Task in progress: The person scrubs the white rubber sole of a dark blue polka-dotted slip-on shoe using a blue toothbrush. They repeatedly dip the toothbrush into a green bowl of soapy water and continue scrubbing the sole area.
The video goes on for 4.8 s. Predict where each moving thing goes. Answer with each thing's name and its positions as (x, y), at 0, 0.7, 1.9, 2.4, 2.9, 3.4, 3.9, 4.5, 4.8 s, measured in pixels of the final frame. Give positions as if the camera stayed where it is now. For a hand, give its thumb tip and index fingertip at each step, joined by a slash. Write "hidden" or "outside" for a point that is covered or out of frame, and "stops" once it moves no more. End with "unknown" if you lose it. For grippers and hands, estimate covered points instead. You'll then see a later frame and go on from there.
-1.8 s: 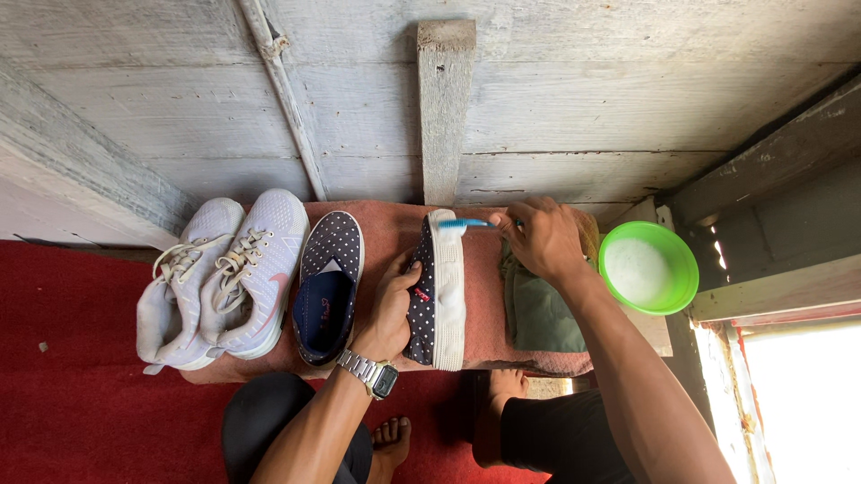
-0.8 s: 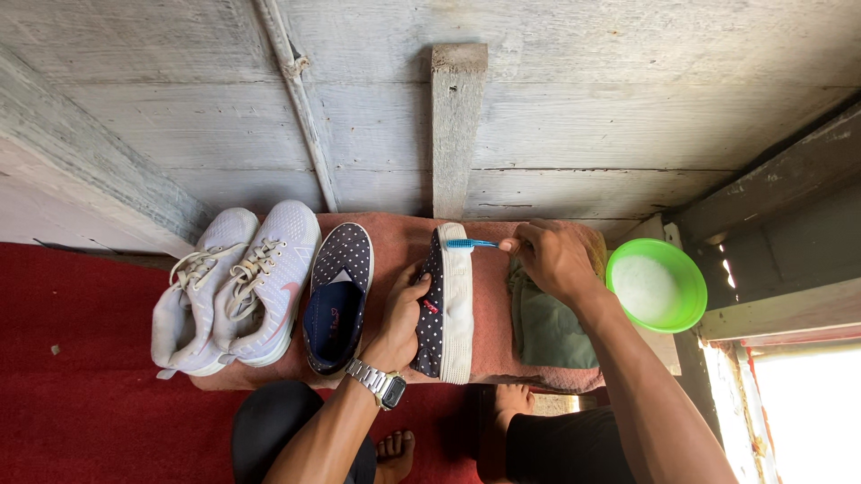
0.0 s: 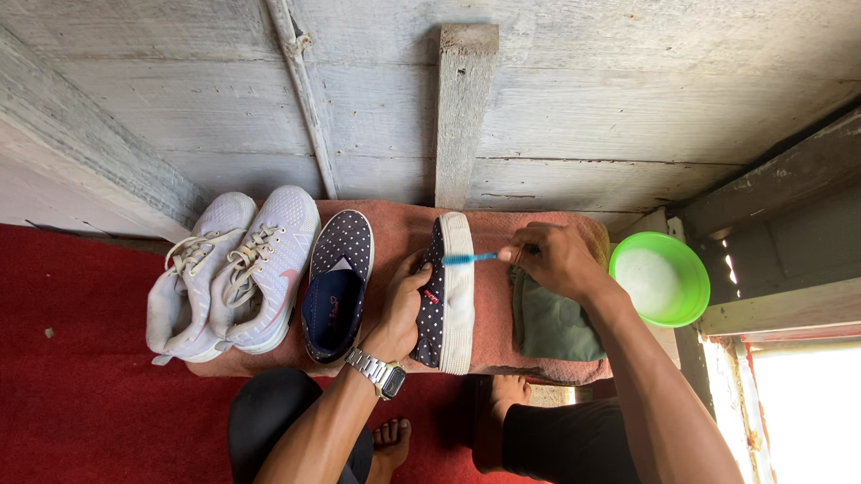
blue toothbrush: (488, 255) (492, 253) (494, 263) (490, 281) (495, 259) (491, 284) (494, 266) (491, 284) (489, 287)
right hand: (499, 254)/(514, 260) (505, 252)/(518, 256) (503, 265)/(517, 269) (499, 269)/(513, 274) (505, 264)/(517, 263) (501, 272)/(510, 280) (505, 266)/(520, 271) (504, 280)/(519, 287) (502, 281)/(514, 283)

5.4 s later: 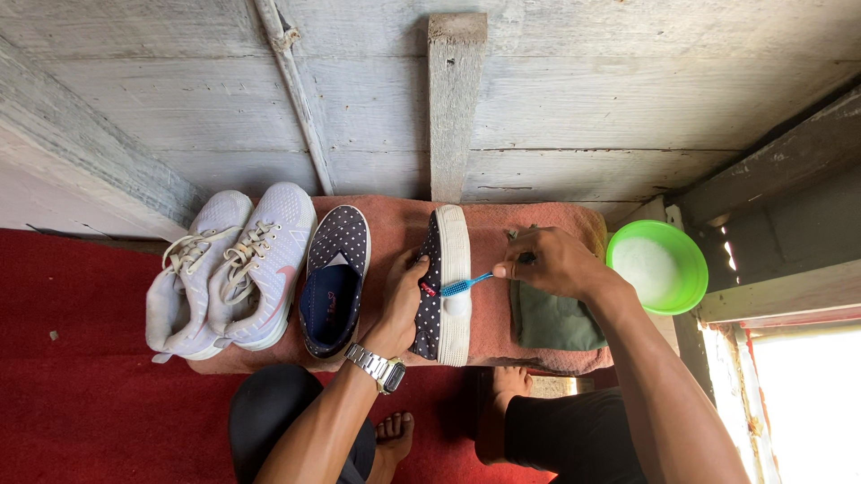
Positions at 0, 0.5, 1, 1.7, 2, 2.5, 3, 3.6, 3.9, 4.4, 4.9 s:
blue toothbrush: (484, 277) (489, 250) (486, 274) (486, 278) (485, 279) (490, 259) (495, 287) (493, 266) (488, 274) stops
left hand: (438, 253)/(433, 243) (435, 254)/(431, 244) (438, 255)/(432, 244) (435, 257)/(430, 246) (435, 255)/(432, 244) (433, 258)/(429, 248) (430, 261)/(438, 267) (433, 255)/(442, 266) (427, 254)/(435, 258) (425, 247)/(433, 250) (424, 247)/(433, 250)
right hand: (493, 269)/(511, 272) (504, 248)/(521, 252) (496, 268)/(511, 274) (495, 273)/(512, 275) (494, 269)/(509, 275) (504, 254)/(518, 259) (502, 277)/(518, 280) (505, 270)/(520, 273) (500, 277)/(512, 281) (500, 266)/(519, 274) (506, 277)/(509, 280)

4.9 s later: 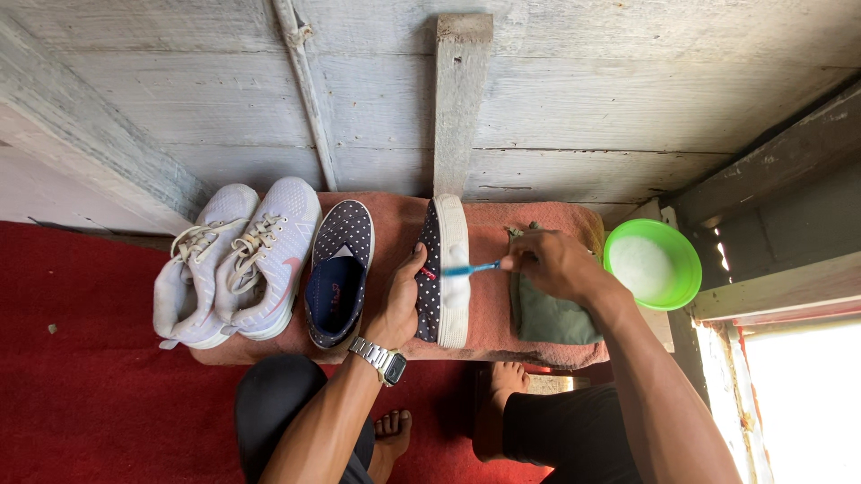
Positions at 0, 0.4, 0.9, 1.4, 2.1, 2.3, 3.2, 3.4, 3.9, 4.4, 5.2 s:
blue toothbrush: (488, 266) (490, 268) (488, 281) (489, 268) (487, 287) (489, 268) (483, 318) (488, 281) (484, 298) (486, 272) (488, 282)
right hand: (506, 270)/(508, 274) (519, 260)/(519, 274) (510, 277)/(514, 289) (519, 263)/(514, 274) (506, 278)/(509, 282) (512, 272)/(511, 280) (503, 303)/(506, 309) (509, 281)/(512, 284) (509, 286)/(501, 295) (501, 278)/(500, 275) (517, 281)/(510, 288)

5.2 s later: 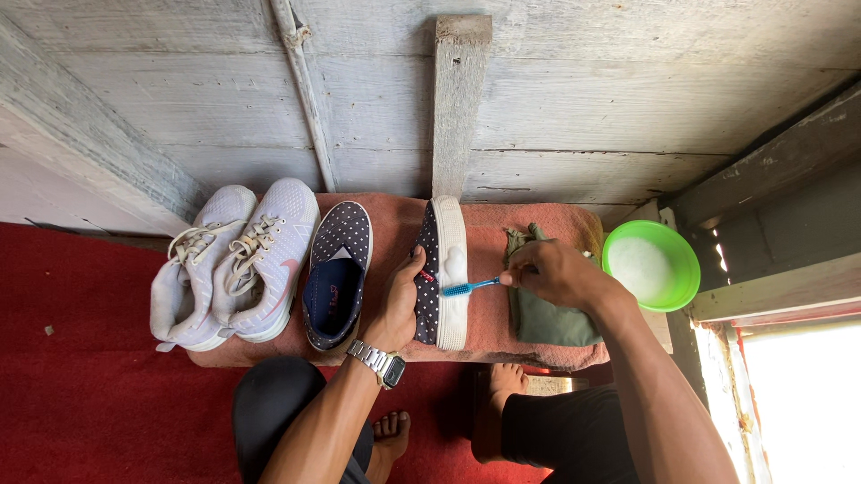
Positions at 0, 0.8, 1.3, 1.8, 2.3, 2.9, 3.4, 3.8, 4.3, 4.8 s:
blue toothbrush: (487, 282) (489, 287) (481, 311) (481, 303) (485, 297) (473, 310) (487, 288) (492, 289) (486, 262) (491, 250)
right hand: (516, 281)/(508, 289) (508, 286)/(509, 288) (511, 296)/(507, 307) (502, 294)/(502, 300) (505, 288)/(508, 291) (493, 292)/(493, 298) (508, 277)/(505, 281) (513, 280)/(510, 286) (507, 258)/(515, 265) (507, 240)/(517, 252)

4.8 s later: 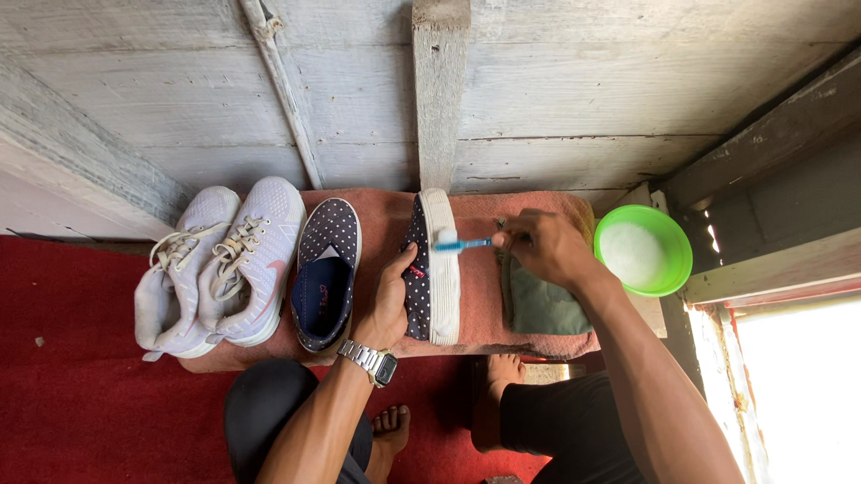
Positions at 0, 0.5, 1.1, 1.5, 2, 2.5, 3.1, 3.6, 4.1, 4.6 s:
blue toothbrush: (480, 243) (474, 250) (472, 226) (474, 194) (467, 201) (470, 212) (471, 224) (475, 218) (478, 214) (472, 230)
left hand: (424, 243)/(429, 239) (413, 246)/(422, 262) stops
right hand: (496, 232)/(507, 244) (486, 246)/(497, 250) (486, 217)/(498, 226) (490, 190)/(499, 201) (486, 198)/(493, 208) (489, 206)/(499, 220) (486, 219)/(491, 227) (489, 208)/(500, 222) (490, 211)/(496, 221) (485, 222)/(493, 233)

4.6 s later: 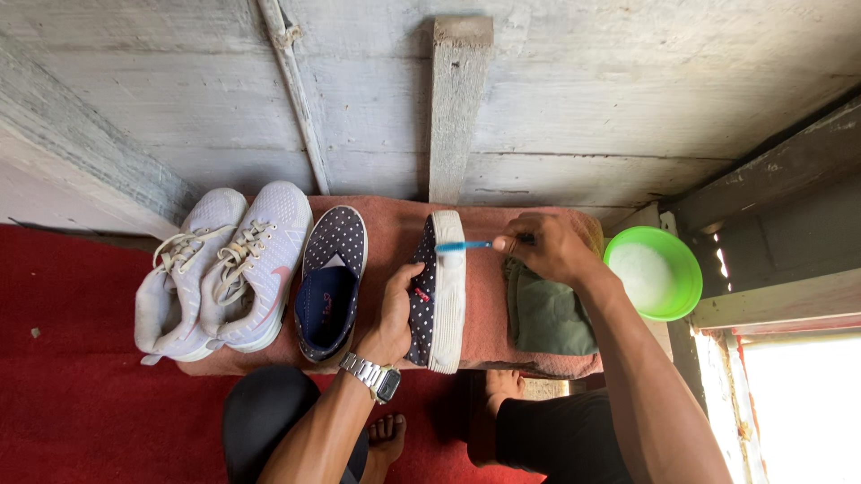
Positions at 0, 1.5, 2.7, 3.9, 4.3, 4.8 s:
right hand: (495, 237)/(502, 248) (493, 247)/(500, 253) (494, 253)/(501, 254) (492, 249)/(503, 251) (494, 258)/(507, 259) (498, 250)/(512, 252)

